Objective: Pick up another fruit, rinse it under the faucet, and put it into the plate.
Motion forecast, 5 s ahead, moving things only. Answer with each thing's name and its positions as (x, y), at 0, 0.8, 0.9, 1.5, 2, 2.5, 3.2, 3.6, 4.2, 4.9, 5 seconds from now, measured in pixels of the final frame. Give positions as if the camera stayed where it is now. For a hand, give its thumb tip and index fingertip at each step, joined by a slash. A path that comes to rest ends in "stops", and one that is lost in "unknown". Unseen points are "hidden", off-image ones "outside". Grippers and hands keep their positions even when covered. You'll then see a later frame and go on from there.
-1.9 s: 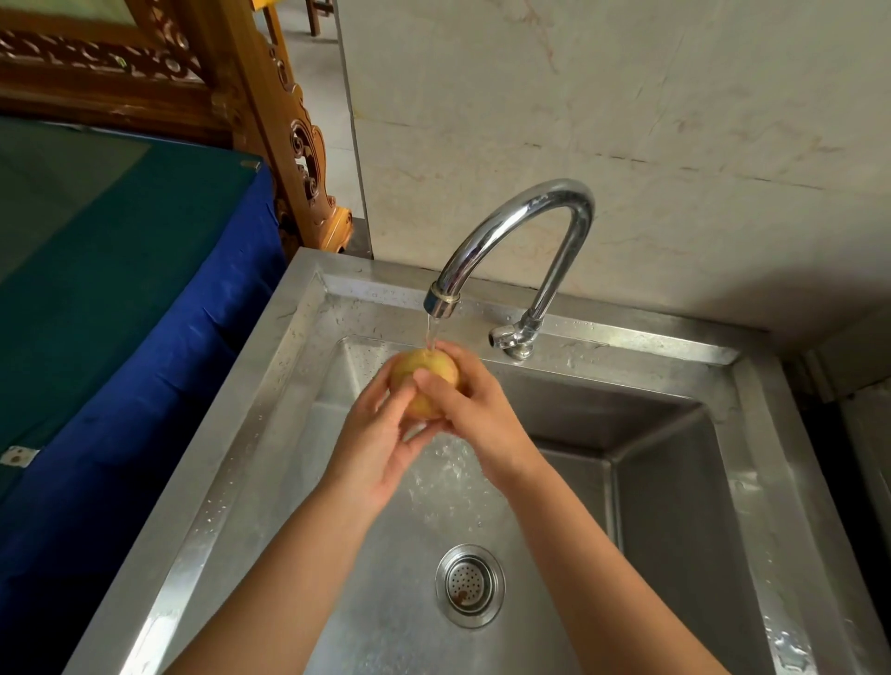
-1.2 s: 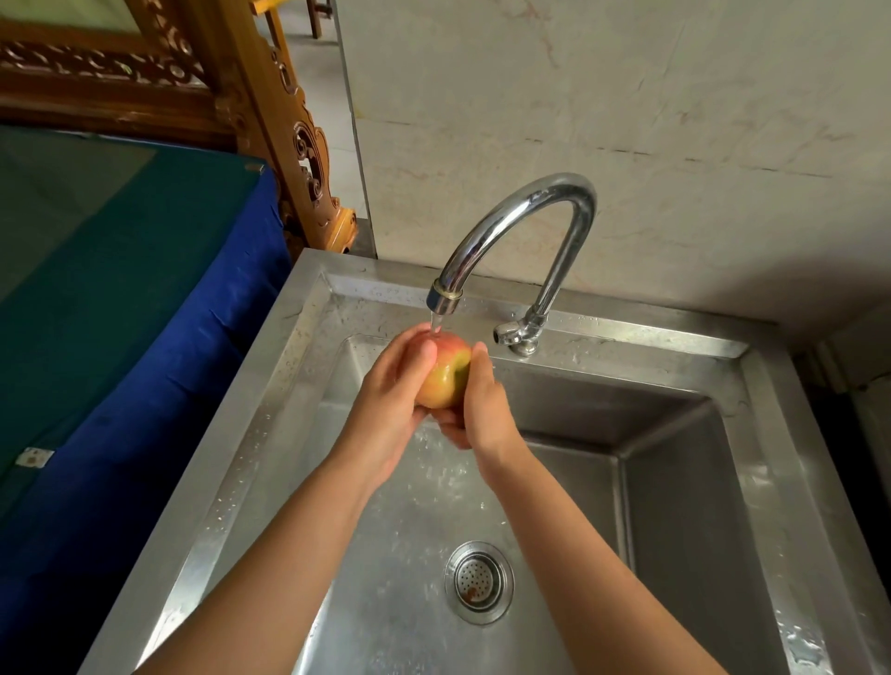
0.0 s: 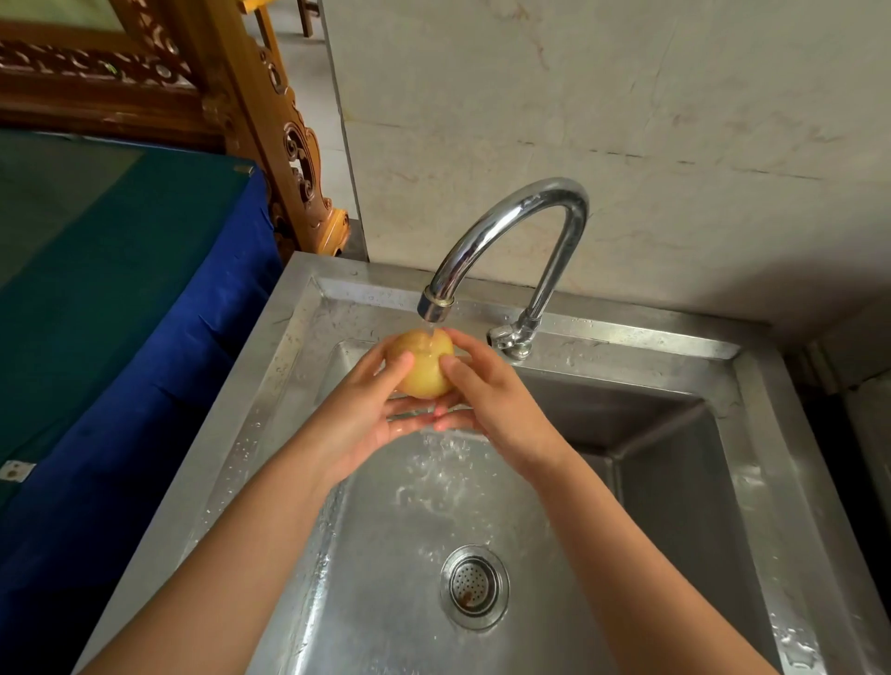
yellow-red apple: (422, 363) (429, 362) (431, 363) (466, 371) (539, 476) outside hidden hidden hidden outside outside
left hand: (416, 351)/(428, 334) (414, 348)/(430, 363) (418, 349)/(432, 364) (465, 374)/(444, 352) (525, 428)/(518, 423) outside/(825, 604) unknown
right hand: (439, 362)/(431, 338) (503, 349)/(501, 359) (502, 363)/(502, 369) (440, 398)/(477, 330) (548, 475)/(554, 394) outside/(870, 656) unknown

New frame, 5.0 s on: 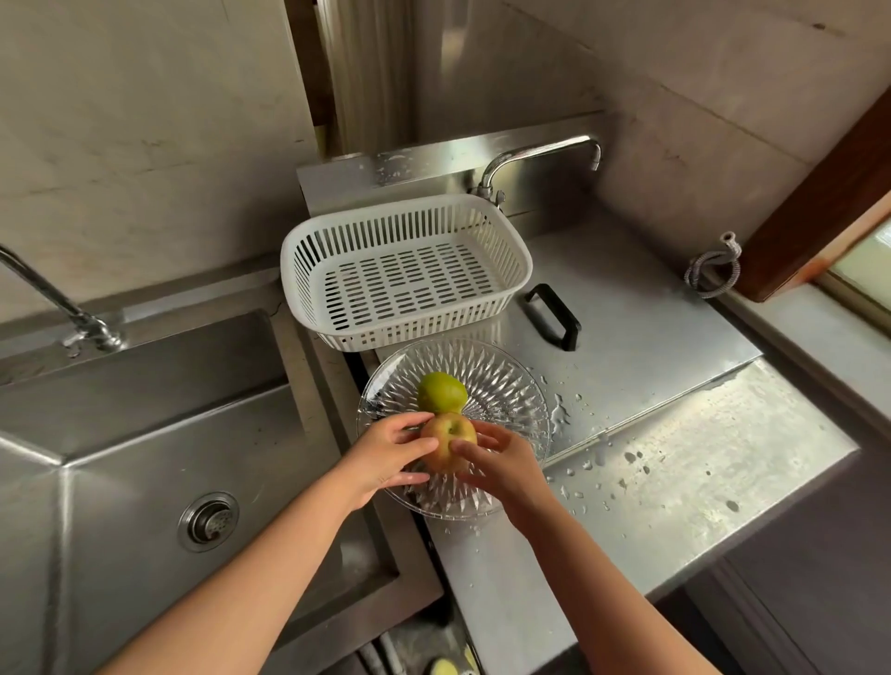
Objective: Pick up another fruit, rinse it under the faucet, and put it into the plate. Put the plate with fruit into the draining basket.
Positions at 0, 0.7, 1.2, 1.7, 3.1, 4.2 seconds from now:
yellow-red apple: (448, 443) (441, 445) (444, 443) (436, 436) (399, 276) (391, 273)
clear cut-glass plate: (454, 427) (454, 427) (455, 431) (445, 424) (407, 280) (400, 276)
green citrus fruit: (443, 394) (443, 394) (444, 393) (433, 381) (394, 239) (386, 238)
left hand: (438, 440)/(437, 412) (373, 413)/(376, 398) (373, 451)/(377, 439) (352, 454)/(358, 436) (338, 290)/(336, 277) (335, 285)/(327, 273)
right hand: (452, 446)/(459, 429) (520, 425)/(525, 415) (540, 439)/(541, 418) (547, 422)/(540, 402) (483, 273)/(481, 257) (475, 263)/(474, 250)

